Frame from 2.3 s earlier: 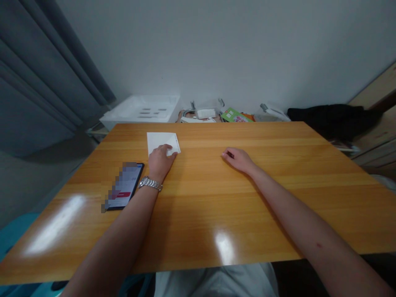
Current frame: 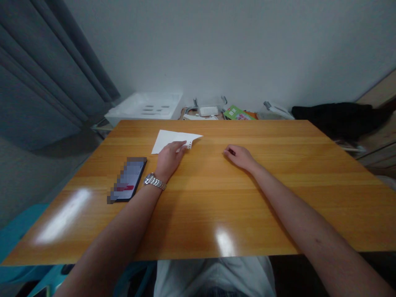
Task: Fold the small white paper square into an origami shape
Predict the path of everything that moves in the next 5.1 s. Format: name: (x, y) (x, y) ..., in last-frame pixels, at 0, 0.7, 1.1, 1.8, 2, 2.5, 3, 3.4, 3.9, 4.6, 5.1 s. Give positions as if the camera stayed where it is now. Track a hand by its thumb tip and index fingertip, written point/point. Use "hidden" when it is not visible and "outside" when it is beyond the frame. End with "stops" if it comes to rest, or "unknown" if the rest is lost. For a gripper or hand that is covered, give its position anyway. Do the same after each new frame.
white paper square with perforated edge: (183, 140) (210, 155) (210, 159) (211, 163) (208, 164) (209, 167) (211, 167) (211, 167) (211, 165) (206, 162) (206, 161)
left hand: (185, 147)/(186, 143) (203, 170)/(209, 167) (200, 168)/(207, 163) (206, 171)/(206, 159) (208, 173)/(205, 156) (206, 169)/(205, 154) (206, 169)/(206, 154) (207, 168)/(207, 156) (211, 181)/(209, 162) (207, 170)/(205, 158) (206, 179)/(205, 157)
right hand: (224, 152)/(226, 156) (226, 150)/(225, 147) (219, 159)/(213, 148) (214, 163)/(212, 151) (212, 168)/(210, 153) (212, 172)/(210, 156) (216, 170)/(214, 154) (216, 169)/(215, 154) (216, 167)/(217, 153) (220, 166)/(215, 159) (219, 176)/(214, 161)

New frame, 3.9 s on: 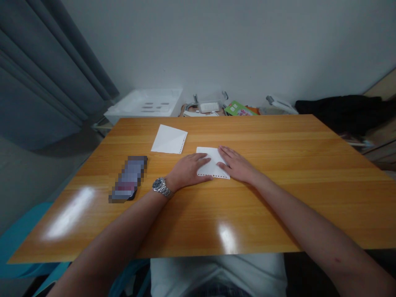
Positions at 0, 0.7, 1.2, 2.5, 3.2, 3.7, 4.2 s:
left hand: (212, 179)/(210, 160) (208, 167)/(206, 155) (207, 177)/(206, 154) (206, 164)/(206, 159) (205, 160)/(203, 155) (203, 161)/(199, 156) (206, 167)/(206, 160)
right hand: (218, 164)/(218, 150) (222, 163)/(216, 157) (221, 173)/(215, 158) (223, 158)/(226, 162) (221, 160)/(219, 150) (220, 161)/(218, 151) (218, 163)/(218, 155)

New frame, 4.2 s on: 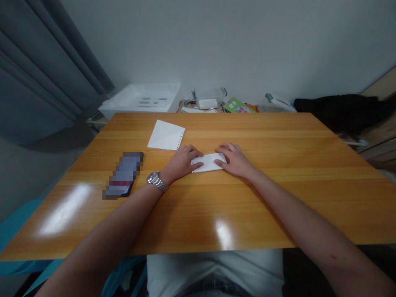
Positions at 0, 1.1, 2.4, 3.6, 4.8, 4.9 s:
white paper square with perforated edge: (208, 163) (208, 162) (211, 159) (210, 158) (217, 172) (217, 169)
left hand: (203, 164)/(204, 157) (201, 161)/(198, 156) (200, 154)/(200, 152) (200, 153)/(200, 150) (207, 159)/(208, 152) (206, 156)/(206, 149)
right hand: (215, 161)/(215, 152) (215, 161)/(216, 154) (219, 155)/(219, 152) (219, 155)/(219, 151) (215, 162)/(215, 164) (216, 159)/(217, 162)

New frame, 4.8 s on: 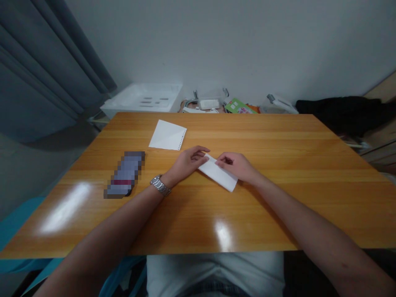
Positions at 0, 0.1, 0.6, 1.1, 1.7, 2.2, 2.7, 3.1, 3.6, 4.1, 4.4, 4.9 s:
white paper square with perforated edge: (218, 172) (218, 170) (219, 176) (220, 175) (219, 176) (219, 175) (219, 175) (218, 173) (212, 155) (213, 149) (213, 148) (207, 166)
left hand: (208, 159)/(209, 153) (207, 156)/(207, 149) (209, 158)/(211, 156) (211, 159)/(212, 155) (211, 159)/(212, 154) (211, 158)/(212, 154) (211, 158)/(212, 154) (208, 156)/(209, 151) (197, 148)/(196, 146) (195, 151)/(196, 148) (190, 149)/(196, 147) (213, 163)/(211, 155)
right hand: (217, 163)/(217, 165) (217, 160)/(218, 163) (215, 163)/(216, 165) (216, 159)/(217, 163) (216, 160)/(217, 162) (216, 159)/(217, 163) (216, 159)/(217, 163) (216, 160)/(216, 161) (222, 157)/(224, 156) (227, 153)/(224, 150) (229, 152)/(225, 150) (221, 163)/(216, 158)

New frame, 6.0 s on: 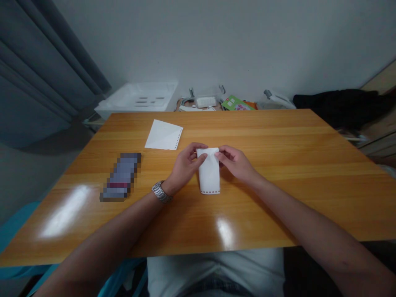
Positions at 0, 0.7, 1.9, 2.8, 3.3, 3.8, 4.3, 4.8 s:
white paper square with perforated edge: (209, 171) (211, 172) (209, 175) (212, 174) (214, 173) (215, 171) (217, 169) (217, 165)
left hand: (208, 155)/(206, 148) (209, 157)/(207, 149) (210, 159)/(210, 152) (204, 152)/(201, 159) (207, 154)/(204, 159) (208, 156)/(206, 163) (211, 160)/(207, 166) (213, 163)/(209, 168)
right hand: (215, 154)/(214, 156) (216, 152)/(218, 158) (215, 155)/(213, 162) (215, 154)/(214, 161) (217, 152)/(215, 158) (218, 151)/(216, 157) (220, 149)/(218, 155) (223, 146)/(222, 153)

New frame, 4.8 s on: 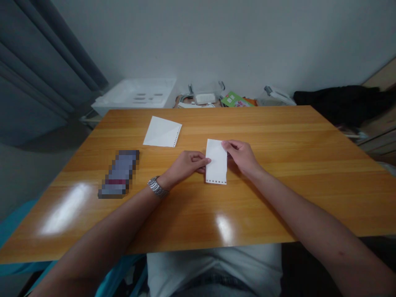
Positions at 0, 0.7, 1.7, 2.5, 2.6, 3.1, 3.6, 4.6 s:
white paper square with perforated edge: (217, 162) (219, 156) (211, 151) (209, 156) stops
left hand: (212, 160)/(208, 165) (214, 162)/(211, 165) (197, 151)/(197, 156) (198, 154)/(201, 154) (198, 154)/(202, 152) (198, 156)/(202, 152) (199, 156)/(205, 151) (198, 163)/(202, 160)
right hand: (223, 143)/(221, 150) (227, 138)/(224, 144) (224, 142)/(225, 151) (208, 161)/(204, 150) (207, 161)/(204, 150) (216, 152)/(210, 144) (217, 151)/(215, 140) (213, 158)/(208, 146)

